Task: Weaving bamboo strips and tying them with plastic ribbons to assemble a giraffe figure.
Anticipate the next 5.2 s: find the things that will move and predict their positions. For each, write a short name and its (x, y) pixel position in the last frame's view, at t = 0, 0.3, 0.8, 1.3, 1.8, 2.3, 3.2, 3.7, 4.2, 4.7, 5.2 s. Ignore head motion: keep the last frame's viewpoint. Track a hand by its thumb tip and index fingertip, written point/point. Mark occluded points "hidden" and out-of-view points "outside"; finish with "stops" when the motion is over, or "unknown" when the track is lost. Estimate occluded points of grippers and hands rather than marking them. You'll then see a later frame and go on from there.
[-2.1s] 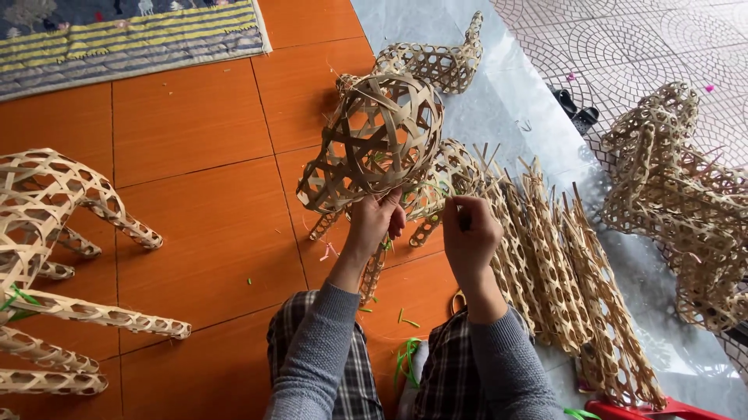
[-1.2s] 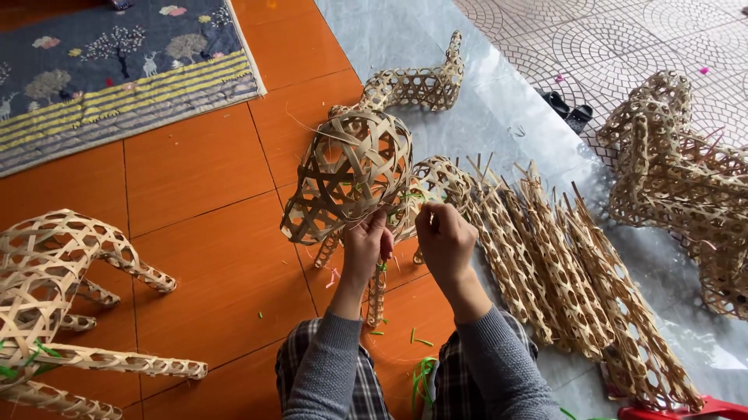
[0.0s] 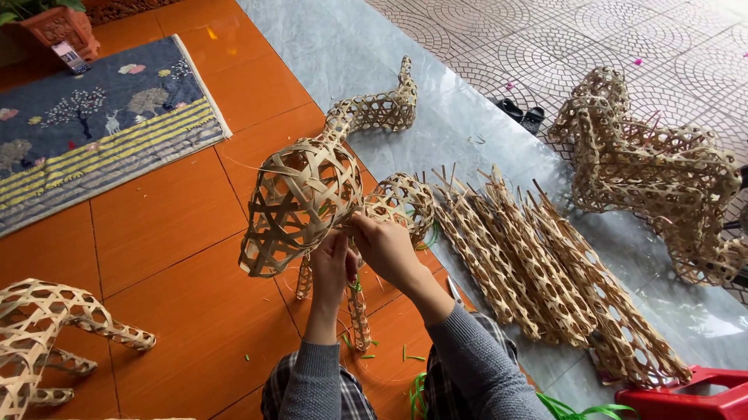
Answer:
woven bamboo giraffe figure: (331, 218) (329, 217) (331, 222) (338, 214) (340, 214) (342, 215) (339, 225) (338, 227) stops
left hand: (343, 235)/(356, 242) (337, 239)/(345, 242) (339, 237)/(344, 251) (337, 248)/(341, 254) (362, 239)/(361, 243) (363, 243)/(362, 236) (355, 257)/(356, 253) (360, 260)/(358, 263) (351, 249)/(354, 248) (350, 253)/(355, 250) (352, 268)/(346, 268)
right hand: (353, 228)/(350, 225) (350, 231)/(348, 226) (348, 237)/(343, 231) (365, 230)/(356, 220) (370, 236)/(369, 233) (363, 244)/(369, 246) (362, 250)/(358, 248) (361, 249)/(348, 245) (367, 246)/(347, 242) (362, 251)/(360, 249) (373, 234)/(378, 243)

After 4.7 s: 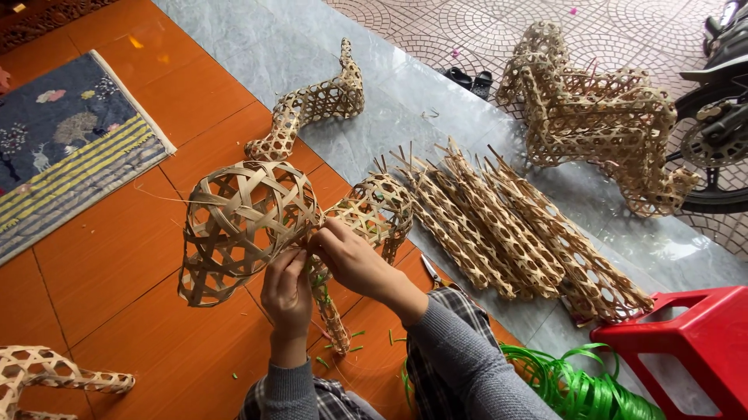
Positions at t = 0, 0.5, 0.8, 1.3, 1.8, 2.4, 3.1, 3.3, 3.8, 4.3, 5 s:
left hand: (302, 255)/(307, 252) (309, 269)/(303, 271) (317, 266)/(318, 264) (301, 261)/(312, 260) (304, 256)/(307, 269) (301, 255)/(305, 255) (312, 266)/(308, 254) (307, 266)/(307, 257) (315, 265)/(306, 273) (310, 256)/(310, 257) (301, 257)/(301, 257)
right hand: (315, 250)/(313, 249) (324, 232)/(331, 239) (327, 232)/(329, 238) (309, 251)/(305, 256) (305, 253)/(301, 255) (304, 259)/(306, 264) (318, 254)/(302, 247) (312, 255)/(308, 248) (308, 259)/(298, 254) (308, 257)/(300, 251) (312, 254)/(294, 252)

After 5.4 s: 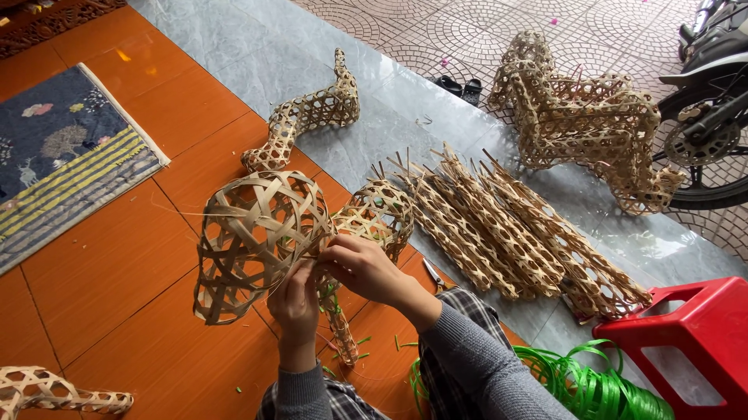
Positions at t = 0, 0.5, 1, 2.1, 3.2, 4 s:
woven bamboo giraffe figure: (299, 243) (295, 245) (303, 252) (281, 248) (229, 276) (240, 270)
left hand: (313, 262)/(313, 262) (315, 270)/(314, 280) (308, 317)/(309, 313) (291, 293)/(299, 280) (221, 320)/(250, 300) (237, 313)/(261, 302)
right hand: (321, 262)/(317, 261) (323, 251)/(321, 249) (360, 348)/(353, 314) (393, 417)/(398, 416) (473, 216)/(477, 227) (419, 244)/(411, 202)

